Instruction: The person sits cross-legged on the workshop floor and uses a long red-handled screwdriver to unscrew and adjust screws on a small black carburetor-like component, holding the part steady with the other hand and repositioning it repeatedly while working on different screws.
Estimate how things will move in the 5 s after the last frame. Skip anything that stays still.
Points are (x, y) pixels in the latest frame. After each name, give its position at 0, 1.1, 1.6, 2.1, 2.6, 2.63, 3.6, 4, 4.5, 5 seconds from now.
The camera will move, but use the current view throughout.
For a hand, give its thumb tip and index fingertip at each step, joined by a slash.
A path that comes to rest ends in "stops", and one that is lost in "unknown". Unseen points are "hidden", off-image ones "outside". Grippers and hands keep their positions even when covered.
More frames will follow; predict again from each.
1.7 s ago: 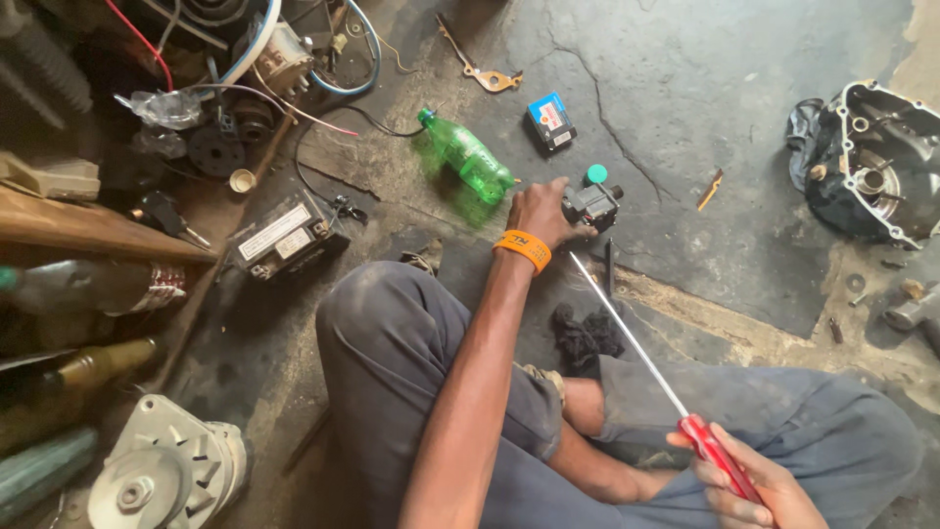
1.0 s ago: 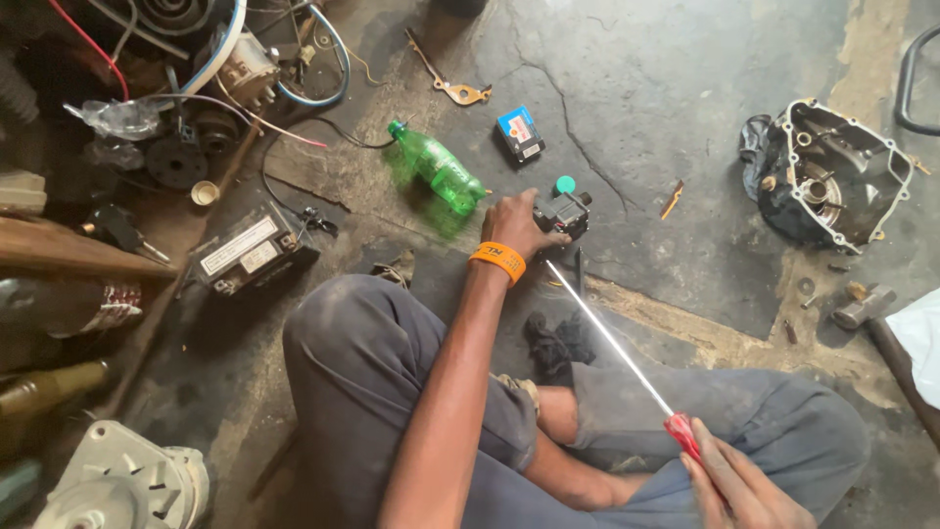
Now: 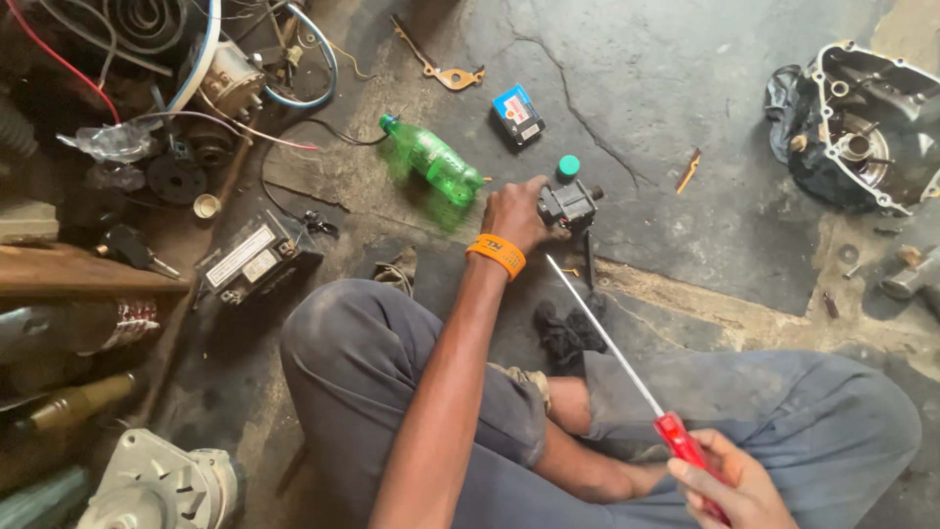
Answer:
long red-handled screwdriver: (639, 385) (609, 394) (630, 382) (633, 378) (604, 389) (606, 389) (635, 389) (624, 398) (643, 389) (613, 388)
right hand: (682, 461)/(673, 444) (653, 459)/(620, 442) (679, 446)/(676, 422) (678, 448)/(687, 420) (660, 446)/(616, 442) (658, 444)/(614, 442) (671, 467)/(684, 435) (678, 493)/(644, 464) (676, 471)/(687, 432) (660, 462)/(637, 440)

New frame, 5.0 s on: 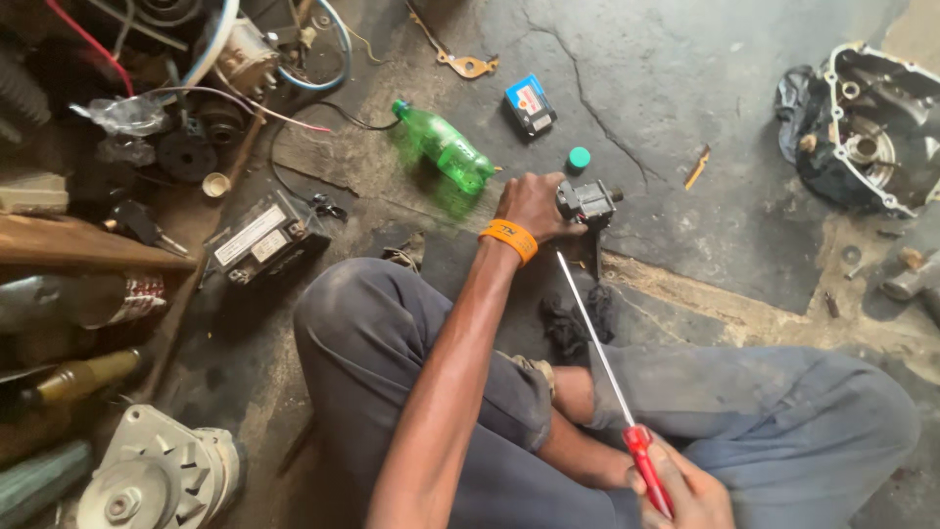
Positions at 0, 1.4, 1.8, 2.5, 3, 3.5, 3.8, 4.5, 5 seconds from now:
long red-handled screwdriver: (613, 382) (611, 385) (645, 372) (601, 392) (679, 388) (667, 367) (657, 350) (699, 319) (691, 339)
small black carburetor-like component: (586, 203) (584, 204) (587, 199) (578, 202) (584, 214) (553, 198) (556, 199) (587, 191) (586, 189)
left hand: (582, 229)/(562, 192) (580, 230)/(563, 189) (585, 228)/(559, 193) (574, 230)/(552, 197) (592, 231)/(557, 194) (565, 218)/(536, 192) (571, 204)/(548, 172) (600, 210)/(595, 170) (608, 204)/(592, 174)
right hand: (657, 455)/(634, 433) (652, 463)/(616, 443) (674, 449)/(690, 419) (641, 452)/(601, 443) (715, 477)/(736, 437) (708, 447)/(719, 408) (703, 437)/(709, 397) (726, 402)/(748, 363) (724, 423)/(745, 382)

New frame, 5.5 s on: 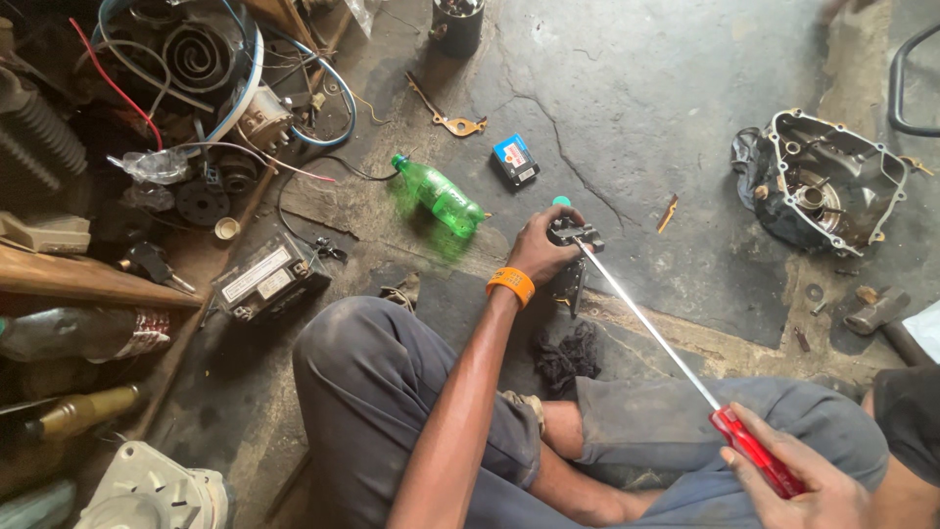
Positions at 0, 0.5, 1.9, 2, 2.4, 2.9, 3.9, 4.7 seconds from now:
long red-handled screwdriver: (686, 372) (720, 351) (699, 404) (680, 402) (670, 390) (673, 382) (737, 368) (726, 389)
small black carburetor-like component: (571, 235) (575, 240) (588, 254) (585, 252) (579, 241) (583, 241) stops
left hand: (590, 249)/(577, 224) (597, 248)/(579, 228) (597, 257)/(584, 237) (598, 257)/(583, 238) (600, 255)/(574, 233) (602, 253)/(580, 233) (601, 248)/(585, 232) (604, 257)/(589, 239)
right hand: (730, 458)/(743, 410) (795, 443)/(788, 386) (770, 486)/(755, 465) (746, 480)/(725, 465) (700, 477)/(714, 444) (700, 462)/(716, 433) (808, 448)/(824, 415) (793, 452)/(791, 445)

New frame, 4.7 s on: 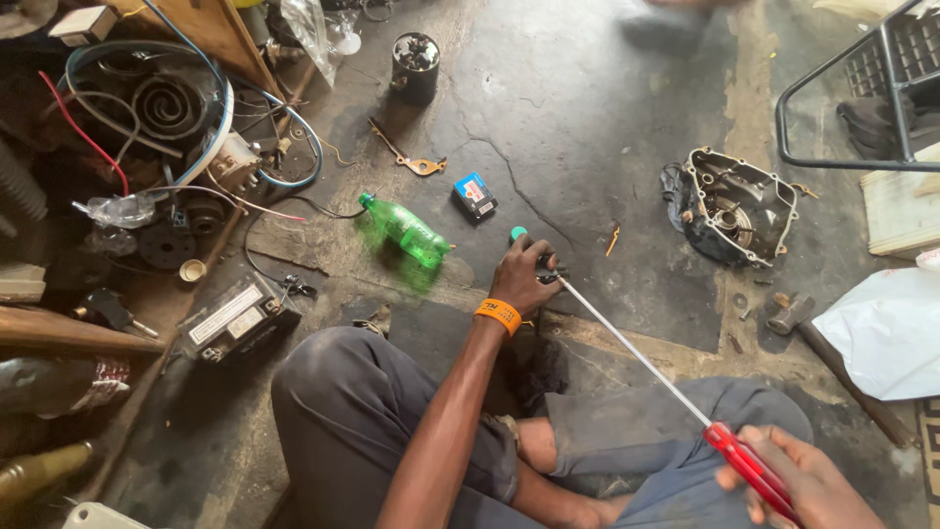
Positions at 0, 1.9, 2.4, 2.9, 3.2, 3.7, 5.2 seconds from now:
long red-handled screwdriver: (679, 395) hidden hidden (647, 385) (651, 397) (653, 416) (641, 428)
small black carburetor-like component: (545, 269) (546, 269) (542, 269) (539, 271) (543, 275) (546, 279) (558, 283)
left hand: (561, 281)/(546, 265) (562, 278)/(549, 262) (562, 277)/(544, 264) (557, 283)/(540, 270) (555, 283)/(540, 271) (555, 287)/(547, 275) (581, 298)/(566, 273)

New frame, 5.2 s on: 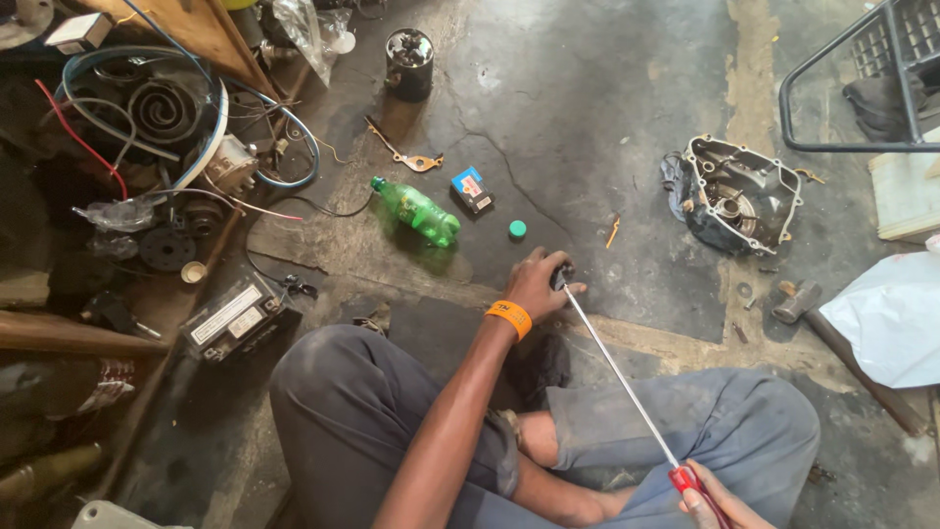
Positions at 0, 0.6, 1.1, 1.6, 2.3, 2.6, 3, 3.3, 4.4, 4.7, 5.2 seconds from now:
long red-handled screwdriver: (648, 420) (645, 419) (658, 413) (659, 415) (665, 418) (665, 417) (667, 413) (670, 412) (650, 410) (664, 408) (639, 420)
right hand: (691, 490)/(696, 464) (687, 493)/(693, 462) (702, 487)/(708, 454) (700, 484)/(710, 453) (706, 495)/(708, 461) (701, 495)/(703, 457) (705, 492)/(709, 454) (712, 488)/(720, 456) (693, 499)/(696, 475) (713, 485)/(723, 461) (697, 506)/(696, 500)

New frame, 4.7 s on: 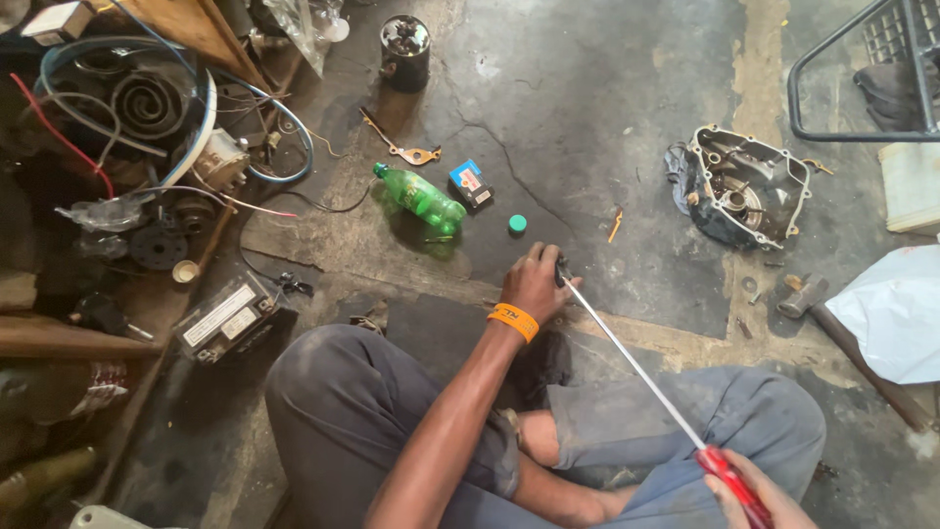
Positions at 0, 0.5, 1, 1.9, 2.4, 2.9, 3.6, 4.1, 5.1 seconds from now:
long red-handled screwdriver: (665, 403) (641, 416) (648, 421) (633, 418) (633, 425) (640, 415) (638, 407) (603, 413) (629, 422)
right hand: (715, 480)/(725, 456) (699, 502)/(697, 496) (712, 484)/(676, 490) (682, 508)/(679, 487) (658, 494)/(644, 478) (663, 492)/(674, 461) (668, 483)/(685, 450) (634, 487)/(626, 468) (681, 518)/(686, 500)

